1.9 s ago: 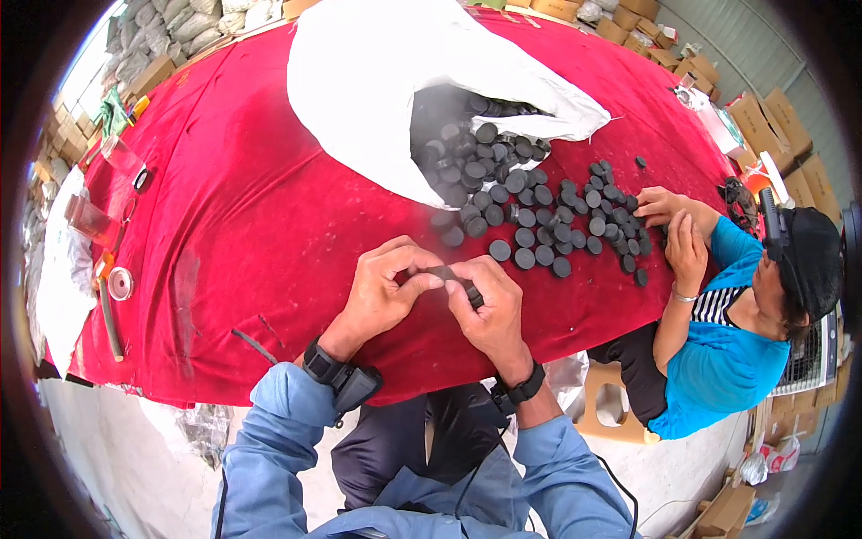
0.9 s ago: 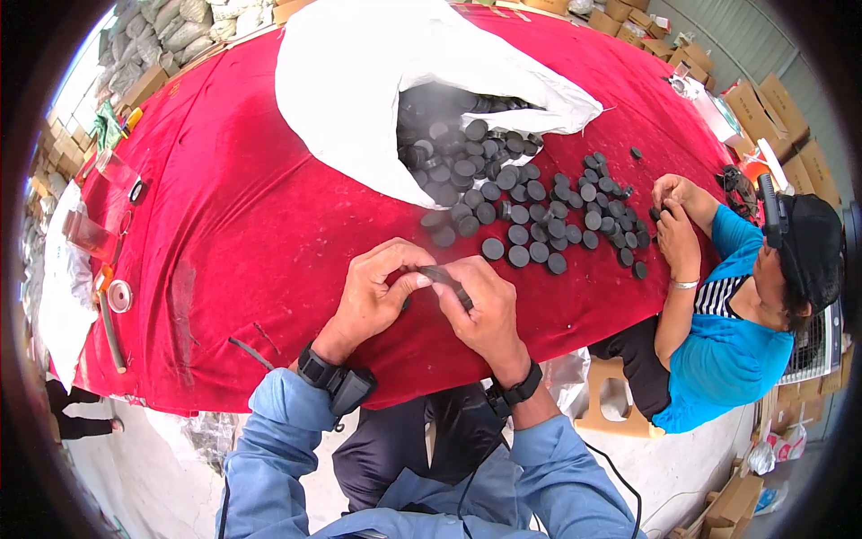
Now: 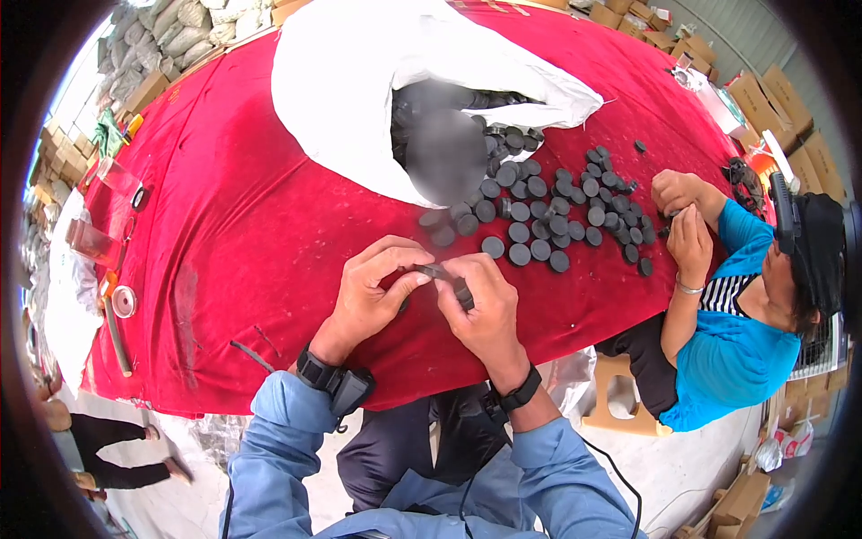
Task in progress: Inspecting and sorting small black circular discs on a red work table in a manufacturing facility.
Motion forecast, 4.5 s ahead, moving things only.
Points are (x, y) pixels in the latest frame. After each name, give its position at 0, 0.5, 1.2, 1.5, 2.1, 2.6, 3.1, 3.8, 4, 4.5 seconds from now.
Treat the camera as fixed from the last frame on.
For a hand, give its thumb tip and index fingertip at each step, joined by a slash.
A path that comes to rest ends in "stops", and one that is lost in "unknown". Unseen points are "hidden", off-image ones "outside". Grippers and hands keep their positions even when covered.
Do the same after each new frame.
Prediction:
stack of black discs: (463, 294) (464, 303) (462, 288) (468, 283) (460, 284) (458, 289) (461, 295) (455, 318) stops
black disc: (432, 271) (434, 281) (424, 264) (415, 265) (414, 270) (416, 269) (432, 273) (461, 293) stops
black disc: (493, 247) (493, 247) (493, 247) (493, 247) (493, 247) (493, 247) (493, 247) (493, 247) (492, 246) (500, 269)
left hand: (421, 275)/(427, 257) (425, 285)/(427, 274) (429, 281)/(425, 243) (427, 282)/(423, 240) (429, 286)/(439, 258) (428, 281)/(439, 254) (427, 282)/(441, 261) (423, 272)/(421, 259) stops
right hand: (445, 284)/(451, 265) (445, 293)/(449, 275) (447, 286)/(455, 261) (455, 282)/(461, 257) (451, 287)/(457, 258) (447, 290)/(452, 263) (445, 285)/(452, 268) (473, 269)/(474, 252) (503, 247)/(501, 228) (499, 277)/(505, 257)

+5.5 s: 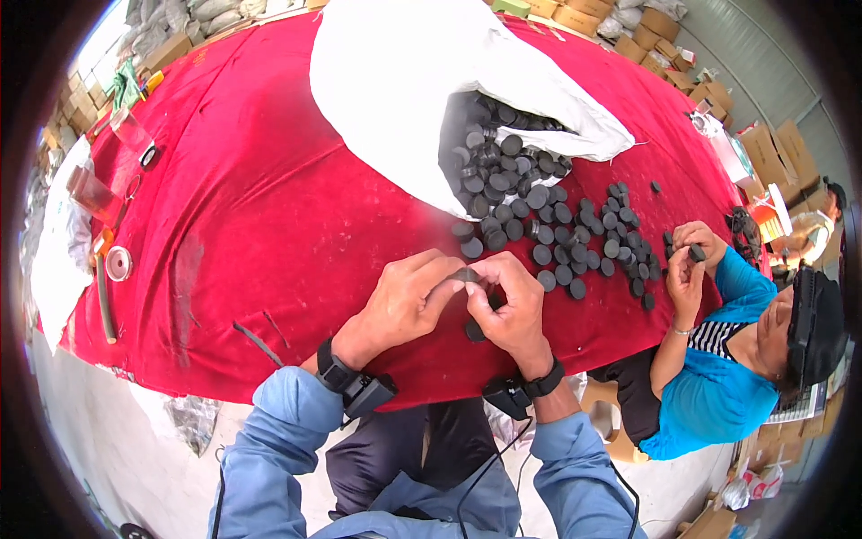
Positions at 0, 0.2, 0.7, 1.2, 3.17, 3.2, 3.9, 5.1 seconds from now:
black disc: (466, 275) (466, 274) (462, 273) (461, 277) (457, 271) (458, 271) (439, 270) (458, 289)
left hand: (456, 285)/(461, 270) (446, 280)/(459, 264) (449, 279)/(456, 260) (451, 287)/(457, 267) (449, 285)/(447, 276) (449, 286)/(447, 277) (437, 283)/(439, 258) (463, 298)/(457, 274)
right hand: (472, 286)/(476, 267) (475, 282)/(480, 262) (475, 282)/(480, 265) (473, 286)/(478, 267) (486, 277)/(474, 262) (489, 275)/(476, 263) (468, 286)/(477, 267) (485, 298)/(501, 277)

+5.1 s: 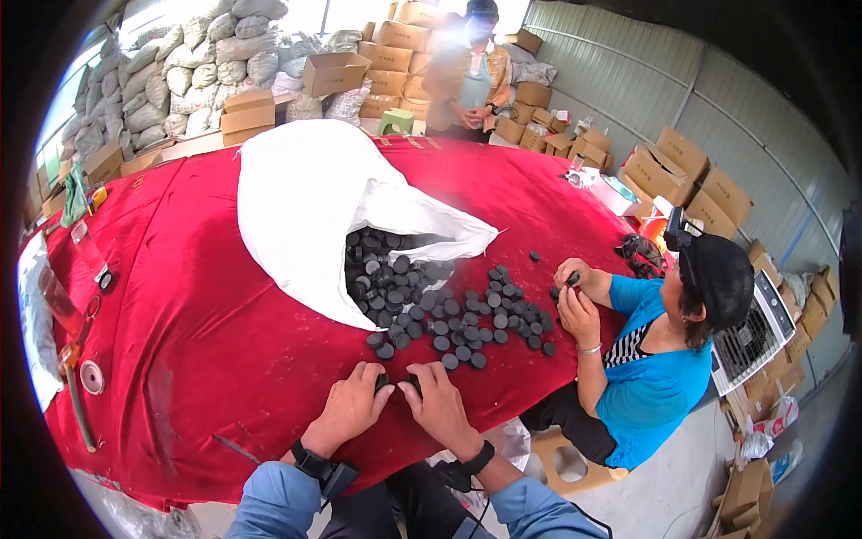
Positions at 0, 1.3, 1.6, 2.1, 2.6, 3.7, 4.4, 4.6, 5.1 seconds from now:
stack of black discs: hidden (404, 381) (405, 381) (415, 386) (436, 375) (450, 376) (474, 377) (474, 378) (527, 413)
left hand: (389, 390)/(379, 372) (382, 396)/(389, 361) (389, 402)/(392, 364) (392, 406)/(395, 374) (395, 400)/(395, 375) (394, 401)/(394, 386) (393, 398)/(392, 386) (394, 397)/(393, 385) (392, 402)/(391, 394)
right hand: (406, 385)/(413, 366) (397, 378)/(400, 359) (396, 378)/(398, 359) (408, 377)/(408, 361) (443, 363)/(437, 348) (471, 356)/(449, 346) (505, 360)/(475, 344) (508, 361)/(474, 346) (544, 392)/(525, 397)

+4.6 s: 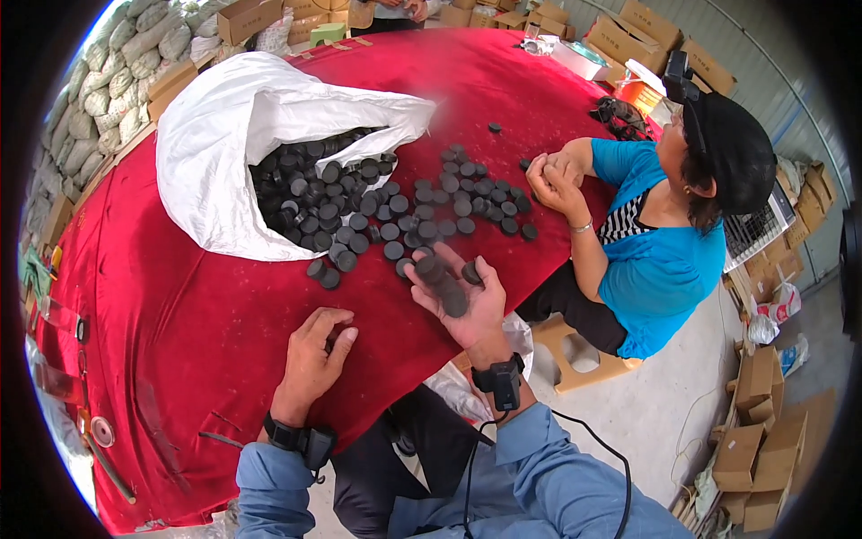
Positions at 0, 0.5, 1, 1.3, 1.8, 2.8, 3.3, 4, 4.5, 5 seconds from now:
stack of black discs: (443, 284) (515, 317) (501, 362) (499, 360) hidden hidden hidden hidden hidden hidden
small handful of black discs: hidden hidden hidden hidden hidden (422, 262) (400, 251) (282, 317) stops
left hand: (353, 331)/(349, 317) (352, 336)/(351, 328) (436, 399)/(449, 373) (437, 387)/(447, 382) (432, 401)/(435, 385) (452, 405)/(449, 392) (454, 405)/(459, 383) (268, 314)/(283, 290) (263, 317)/(277, 292) (284, 315)/(293, 307)
right hand: (480, 255)/(437, 244) (532, 287)/(509, 298) (497, 352)/(488, 345) (499, 354)/(492, 349) (511, 343)/(502, 345) (425, 272)/(419, 250) (399, 275)/(399, 253) (288, 329)/(260, 277) (294, 326)/(278, 297) (300, 322)/(285, 296)

